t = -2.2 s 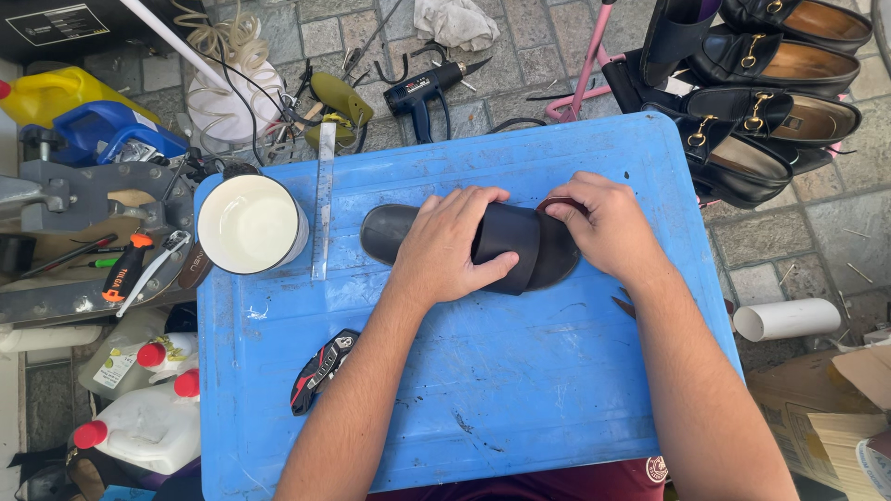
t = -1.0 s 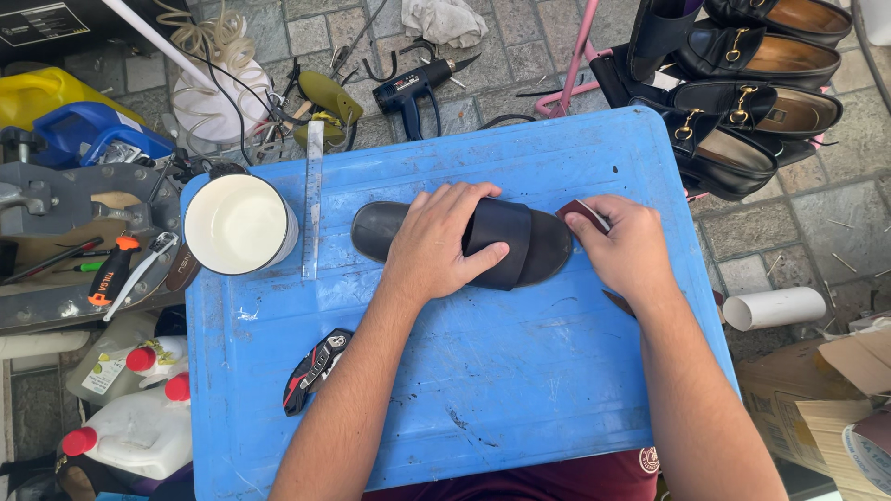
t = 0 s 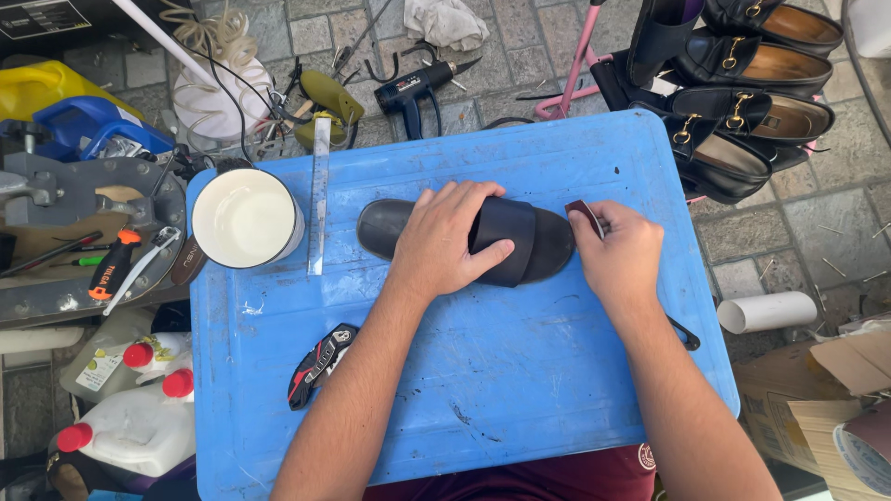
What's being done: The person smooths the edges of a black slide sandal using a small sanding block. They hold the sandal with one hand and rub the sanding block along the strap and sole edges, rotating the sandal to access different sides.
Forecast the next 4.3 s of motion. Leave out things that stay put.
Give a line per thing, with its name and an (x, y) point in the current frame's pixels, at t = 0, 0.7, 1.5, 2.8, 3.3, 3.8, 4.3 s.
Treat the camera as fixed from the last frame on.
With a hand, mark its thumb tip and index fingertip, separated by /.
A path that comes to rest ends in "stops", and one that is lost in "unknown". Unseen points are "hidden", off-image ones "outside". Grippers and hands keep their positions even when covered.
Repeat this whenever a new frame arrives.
small reddish-brown sanding block: (585, 217) (587, 234) (580, 236) (580, 214) (570, 235) (568, 183) (580, 196)
left hand: (511, 249)/(499, 196) (506, 251)/(494, 198) (507, 244)/(488, 197) (516, 242)/(475, 194) stops
right hand: (577, 213)/(583, 212) (576, 231)/(581, 229) (572, 232)/(576, 236) (570, 206)/(575, 218) (560, 227)/(568, 236) (559, 181)/(561, 176) (570, 200)/(573, 199)

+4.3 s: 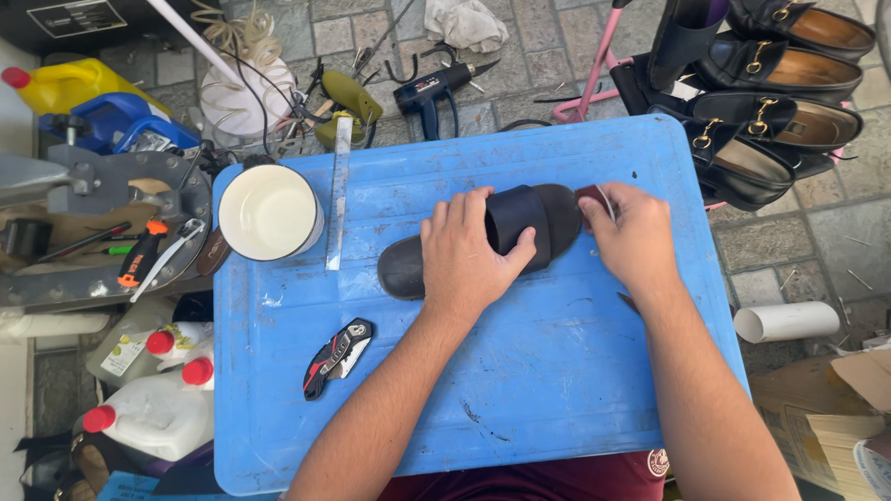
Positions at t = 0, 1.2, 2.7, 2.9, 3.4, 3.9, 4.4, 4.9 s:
black slide sandal: (483, 244) (489, 237) (492, 253) (495, 260) (493, 259) (495, 260) (530, 194) (517, 185)
small reddish-brown sanding block: (596, 200) (610, 233) (607, 215) (602, 203) (602, 204) (611, 234) (660, 241) (626, 253)
left hand: (530, 238)/(491, 194) (532, 250)/(513, 196) (538, 253)/(507, 210) (543, 257)/(503, 216) (542, 257)/(502, 213) (556, 272)/(511, 211) (541, 258)/(544, 182) (542, 241)/(565, 214)
right hand: (586, 204)/(589, 203) (598, 230)/(603, 233) (595, 214)/(608, 220) (595, 206)/(606, 206) (596, 202)/(606, 201) (605, 231)/(616, 233) (601, 250)/(650, 234) (573, 269)/(612, 246)

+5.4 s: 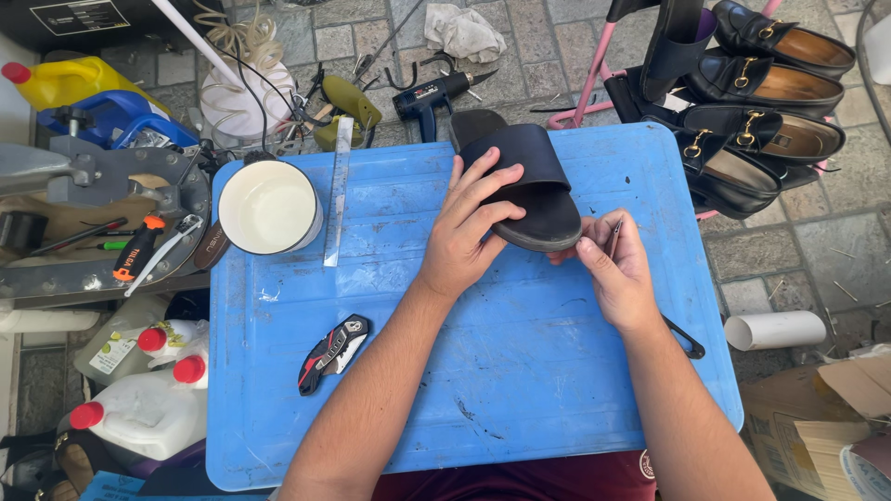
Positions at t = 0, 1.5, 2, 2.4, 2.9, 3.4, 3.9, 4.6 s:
black slide sandal: (518, 180) (536, 168) stops
small reddish-brown sanding block: (611, 242) (600, 256) (585, 234) (588, 236) (583, 233) (579, 256) (575, 254) (584, 237)
left hand: (519, 229)/(518, 215) (551, 217)/(559, 212) (570, 236)/(574, 205) (552, 288)/(583, 199) (563, 278)/(583, 185) (561, 268)/(580, 181) (561, 265)/(576, 185) (559, 260)/(576, 182)
right hand: (582, 241)/(599, 242) (593, 253)/(593, 249) (576, 249)/(581, 232) (577, 246)/(584, 231) (573, 243)/(582, 228) (562, 263)/(561, 249) (561, 261)/(564, 244) (569, 242)/(569, 226)

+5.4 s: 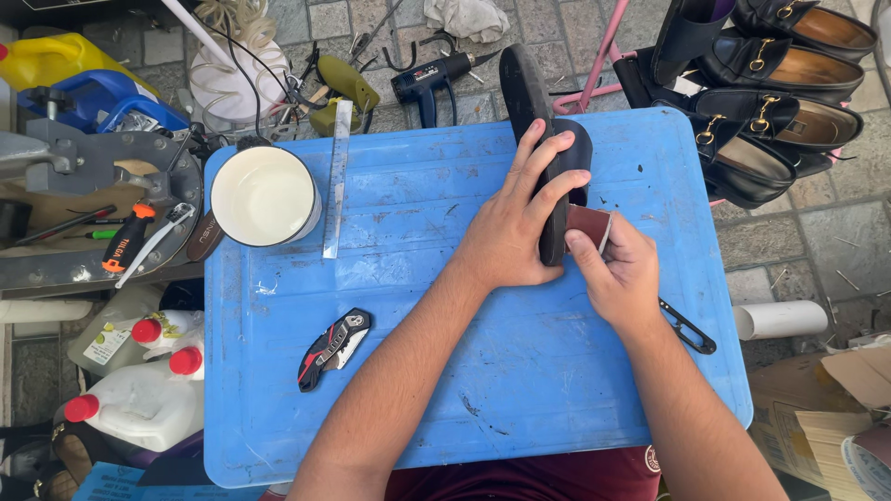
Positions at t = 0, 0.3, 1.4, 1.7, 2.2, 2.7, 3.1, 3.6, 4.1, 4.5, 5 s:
black slide sandal: (544, 154) (545, 153) (525, 168) (547, 196) (562, 205) (562, 204) (565, 202) (532, 201) (461, 312) (472, 336) (477, 337)
small reddish-brown sanding block: (589, 227) (591, 214) (620, 254) (621, 252) (625, 247) (626, 247) (625, 244) (618, 264) (596, 259) (559, 239) (544, 237)
left hand: (562, 260)/(588, 179) (562, 259)/(589, 178) (546, 248)/(475, 178) (505, 276)/(483, 194) (525, 292)/(501, 206) (532, 285)/(502, 207) (539, 267)/(503, 209) (454, 235)/(459, 183) (481, 185)/(499, 229) (510, 207)/(522, 214) (514, 213)/(531, 206)
right hand: (571, 237)/(570, 226) (575, 225)/(573, 212) (609, 263)/(605, 262) (610, 261)/(603, 252) (612, 256)/(607, 223) (611, 254)/(615, 201) (607, 253)/(622, 194) (608, 275)/(604, 267) (584, 275)/(586, 256) (551, 247)/(551, 229) (535, 238)/(535, 226)

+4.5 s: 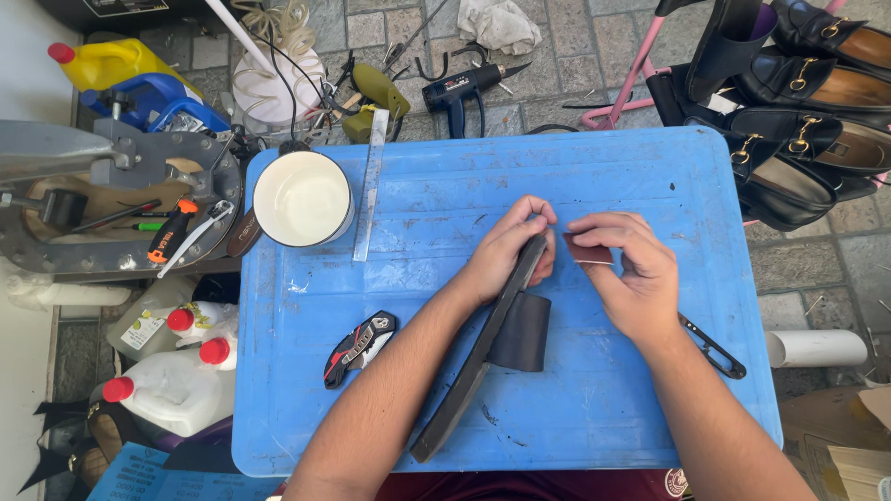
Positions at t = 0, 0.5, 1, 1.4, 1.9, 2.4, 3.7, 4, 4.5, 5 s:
small reddish-brown sanding block: (589, 252) (573, 250) (574, 255) (571, 256) (571, 269) (574, 255) (566, 276) (560, 283) (594, 232) (587, 232)
right hand: (580, 260)/(581, 242) (564, 250)/(565, 238) (573, 256)/(564, 243) (576, 255)/(565, 242) (579, 261)/(563, 248) (577, 249)/(567, 241) (568, 257)/(560, 249) (564, 263)/(556, 255) (584, 243)/(597, 218) (577, 239)/(583, 236)

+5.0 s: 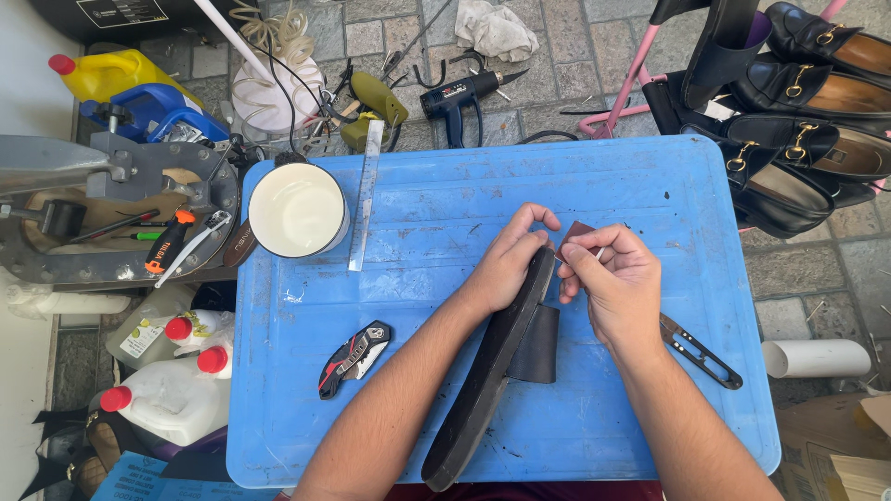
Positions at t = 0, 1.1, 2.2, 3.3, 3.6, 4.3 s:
black slide sandal: (503, 360) (484, 351) stops
small reddish-brown sanding block: (581, 241) (583, 242) (557, 258) stops
left hand: (542, 235)/(555, 231) (530, 231)/(546, 233) (535, 232)/(552, 225) (530, 232)/(548, 203) stops
right hand: (571, 247)/(577, 244) (583, 248)/(586, 238) (551, 258)/(546, 244) stops

